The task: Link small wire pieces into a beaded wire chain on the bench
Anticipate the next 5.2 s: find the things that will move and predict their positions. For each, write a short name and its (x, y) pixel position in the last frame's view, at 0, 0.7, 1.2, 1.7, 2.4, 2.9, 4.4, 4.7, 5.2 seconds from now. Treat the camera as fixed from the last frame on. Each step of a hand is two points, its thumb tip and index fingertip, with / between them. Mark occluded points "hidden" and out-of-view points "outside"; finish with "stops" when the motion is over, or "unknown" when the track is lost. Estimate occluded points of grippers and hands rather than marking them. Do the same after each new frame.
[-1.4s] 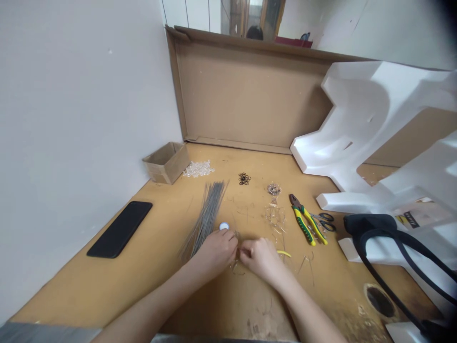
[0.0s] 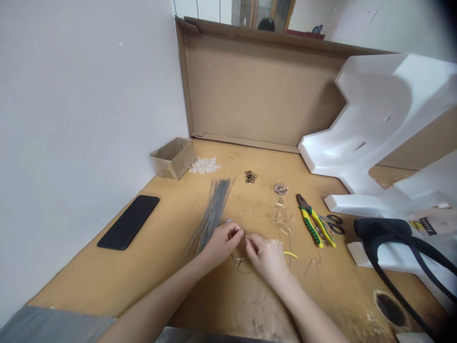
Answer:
small yellow-handled needle-nose pliers: (288, 254) (288, 254) (288, 254) (288, 254) (288, 254) (288, 254) (257, 239) (256, 245) (252, 243)
beaded wire chain: (240, 258) (240, 255) (241, 258) (238, 256) (239, 256) (235, 252) (231, 259) (231, 262) (229, 264)
thin wire piece: hidden (262, 232) (264, 226) (266, 251) (272, 267) hidden (213, 279) (211, 283) (216, 272)
left hand: (243, 232)/(240, 239) (242, 230)/(243, 239) (247, 243)/(248, 244) (241, 235)/(237, 241) (242, 237)/(242, 236) (225, 217)/(226, 223) (227, 234)/(227, 241) (227, 242)/(225, 249) (229, 235)/(229, 243)
right hand: (249, 239)/(246, 244) (260, 225)/(256, 225) (265, 224)/(259, 224) (246, 238)/(245, 246) (251, 232)/(246, 239) (269, 244)/(266, 237) (255, 242)/(252, 235) (254, 248)/(250, 243) (250, 246)/(248, 247)

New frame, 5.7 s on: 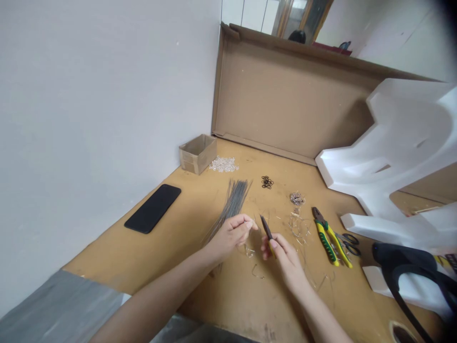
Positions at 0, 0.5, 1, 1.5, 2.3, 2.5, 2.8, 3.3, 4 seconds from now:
small yellow-handled needle-nose pliers: (271, 238) (278, 246) (272, 243) (276, 246) (277, 252) (278, 253) (276, 251) (276, 250) (275, 242)
beaded wire chain: (251, 253) (254, 265) (258, 260) (261, 248) (269, 242) stops
left hand: (254, 223)/(256, 230) (253, 227)/(258, 230) (252, 224)/(255, 227) (255, 233)/(256, 239) (257, 237)/(260, 243) (257, 237)/(259, 243) (258, 234)/(259, 240) (259, 236)/(260, 242) (258, 232)/(262, 237)
right hand: (270, 241)/(263, 244) (278, 249)/(272, 254) (276, 240)/(266, 246) (274, 251)/(272, 244) (278, 250)/(272, 262) (280, 250)/(273, 265) (278, 250)/(268, 257) (277, 254)/(271, 255) (276, 246)/(271, 249)

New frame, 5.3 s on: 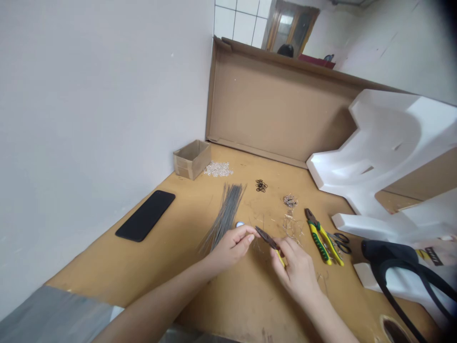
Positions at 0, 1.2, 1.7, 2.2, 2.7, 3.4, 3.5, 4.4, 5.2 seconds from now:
left hand: (255, 235)/(258, 240) (255, 238)/(261, 240) (255, 233)/(259, 237) (254, 237)/(256, 242) (251, 237)/(250, 245) (254, 236)/(256, 242) stops
right hand: (274, 251)/(270, 244) (275, 250)/(272, 242) (275, 247)/(268, 244) (273, 253)/(269, 242) (272, 253)/(269, 244) (272, 250)/(268, 250) (272, 252)/(268, 248) (273, 253)/(267, 255) (273, 252)/(268, 248)

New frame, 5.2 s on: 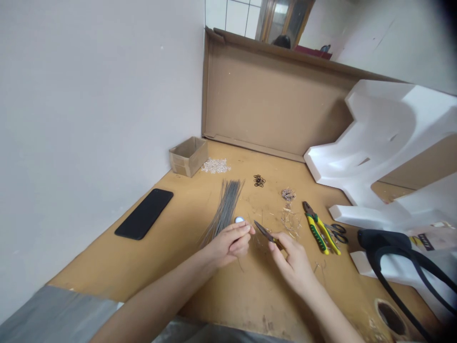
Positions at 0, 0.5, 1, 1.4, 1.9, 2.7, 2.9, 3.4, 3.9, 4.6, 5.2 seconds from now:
small yellow-handled needle-nose pliers: (272, 239) (268, 240) (275, 241) (274, 242) (271, 245) (280, 246) (267, 263) stops
thin wire piece: (239, 259) (238, 268) (239, 266) hidden hidden hidden hidden (250, 253) (259, 231) (268, 227) (296, 248)
small round white bead container: (239, 221) (239, 221) (239, 221) (239, 221) (239, 221) (239, 221) (239, 221) hidden hidden (239, 223) (252, 237)
left hand: (250, 227)/(253, 233) (251, 232)/(252, 239) (253, 232)/(254, 239) (254, 231)/(255, 238) (254, 235)/(252, 242) (242, 224)/(245, 226) (233, 209)/(234, 211) (241, 216)/(241, 216) (252, 227)/(252, 232) (243, 229)/(242, 220) (255, 243)/(258, 237)
right hand: (271, 244)/(267, 241) (269, 244)/(264, 251) (274, 244)/(272, 241) (274, 247)/(270, 242) (273, 248)/(270, 245) (279, 253)/(273, 249) (270, 265)/(266, 259) (244, 254)/(245, 262) (259, 230)/(255, 233) (274, 223)/(270, 228) (269, 229)/(265, 233)

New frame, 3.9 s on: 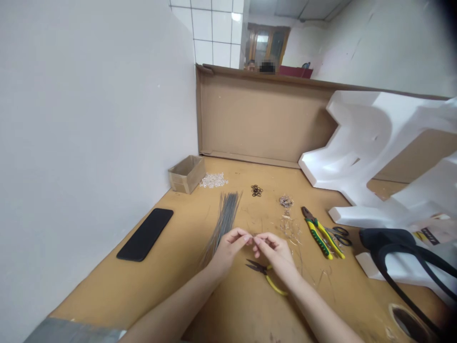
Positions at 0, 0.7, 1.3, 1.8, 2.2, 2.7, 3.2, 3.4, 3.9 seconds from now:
thin wire piece: (256, 239) (266, 235) (294, 254) (292, 251) (265, 239) (268, 235) stops
small round white bead container: hidden (239, 234) (252, 246) (253, 246) (254, 246) (244, 246) (245, 249) stops
left hand: (248, 236)/(249, 241) (242, 241)/(241, 231) (255, 253)/(257, 247) (255, 252)/(258, 243) (255, 253)/(258, 244) (245, 249)/(246, 248) (242, 246)/(245, 251) stops
right hand: (255, 238)/(253, 242) (270, 230)/(268, 236) (266, 237)/(263, 241) (265, 237)/(262, 244) (265, 234)/(265, 242) (264, 233)/(265, 240) stops

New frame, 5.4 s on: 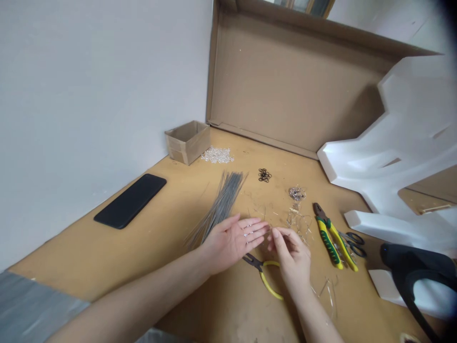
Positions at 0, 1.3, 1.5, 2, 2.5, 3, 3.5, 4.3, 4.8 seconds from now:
thin wire piece: (291, 245) (295, 259) (295, 259) (285, 241) (286, 243) (285, 243) (285, 243) (283, 254) (288, 257)

